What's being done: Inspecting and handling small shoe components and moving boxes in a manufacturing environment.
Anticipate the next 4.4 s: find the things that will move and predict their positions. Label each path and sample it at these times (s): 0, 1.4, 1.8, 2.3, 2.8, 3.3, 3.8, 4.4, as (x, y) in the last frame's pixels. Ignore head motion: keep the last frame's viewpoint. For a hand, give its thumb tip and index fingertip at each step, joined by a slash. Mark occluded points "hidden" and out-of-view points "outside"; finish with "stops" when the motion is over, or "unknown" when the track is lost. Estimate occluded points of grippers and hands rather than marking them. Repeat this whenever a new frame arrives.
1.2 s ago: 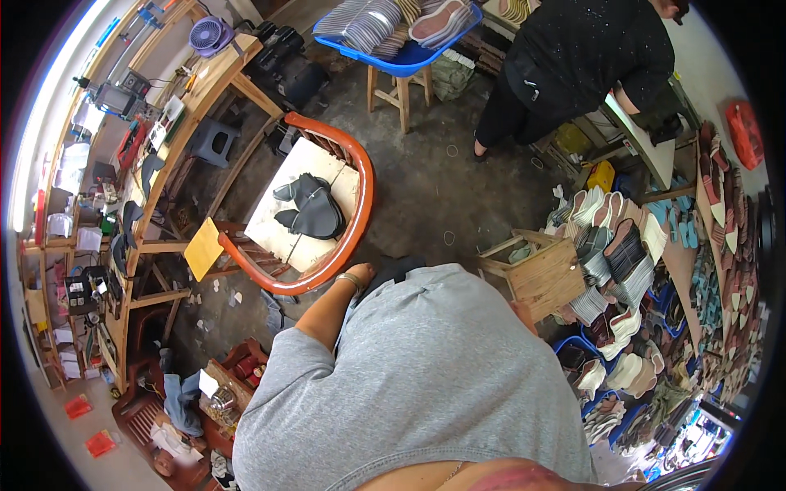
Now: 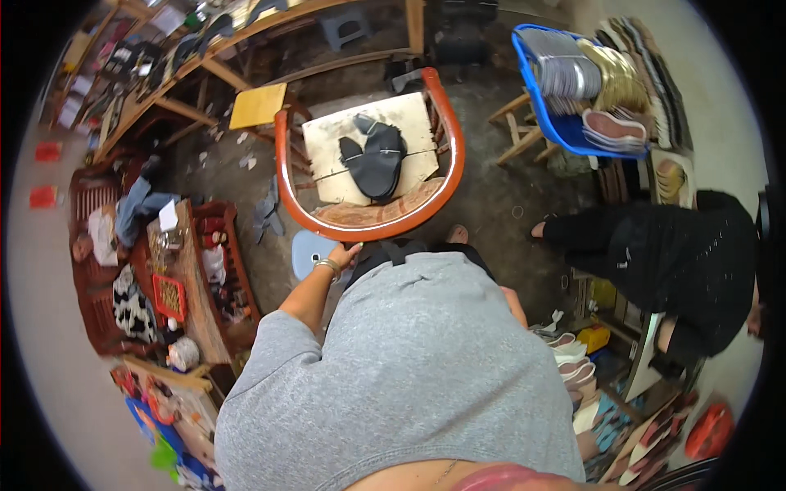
left hand: (359, 241)/(351, 244) (333, 223)/(321, 237) (314, 219)/(306, 233) (309, 220)/(303, 228) (305, 221)/(299, 234) (332, 226)/(322, 233) (370, 270)/(362, 272) (428, 325)/(427, 325)
right hand: (492, 283)/(487, 283) (428, 191)/(430, 195) (410, 193)/(414, 192) (403, 204)/(411, 195) (396, 194)/(397, 197) (419, 186)/(420, 192) (420, 179)/(422, 179) (444, 207)/(441, 206)

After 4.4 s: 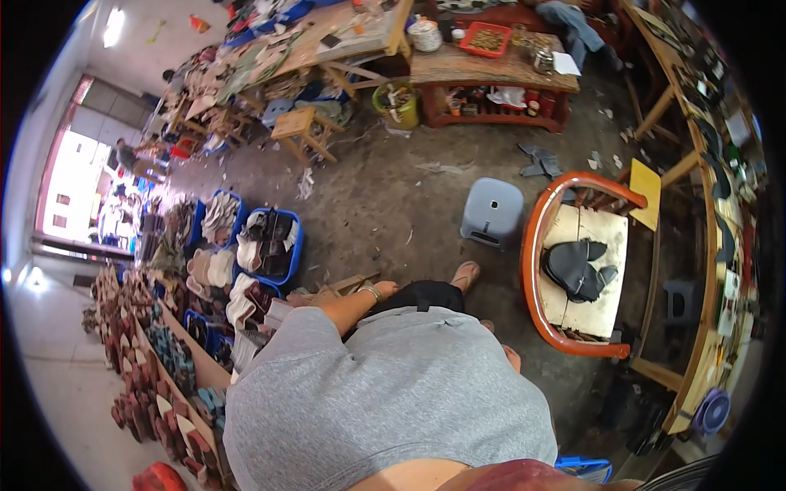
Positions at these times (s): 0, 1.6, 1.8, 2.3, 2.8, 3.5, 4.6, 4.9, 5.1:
left hand: (397, 292)/(396, 291) (297, 243)/(300, 246) (301, 240)/(305, 242) (235, 214)/(239, 215) (316, 204)/(322, 206) (342, 169)/(347, 171) (418, 185)/(423, 185) (447, 199)/(449, 198) (506, 226)/(507, 223)
right hand: (502, 345)/(502, 342) (346, 143)/(348, 143) (326, 137)/(330, 138) (262, 157)/(264, 158) (253, 183)/(256, 184) (263, 214)/(263, 214) (377, 301)/(383, 305) (409, 335)/(413, 338) (404, 345)/(405, 346)

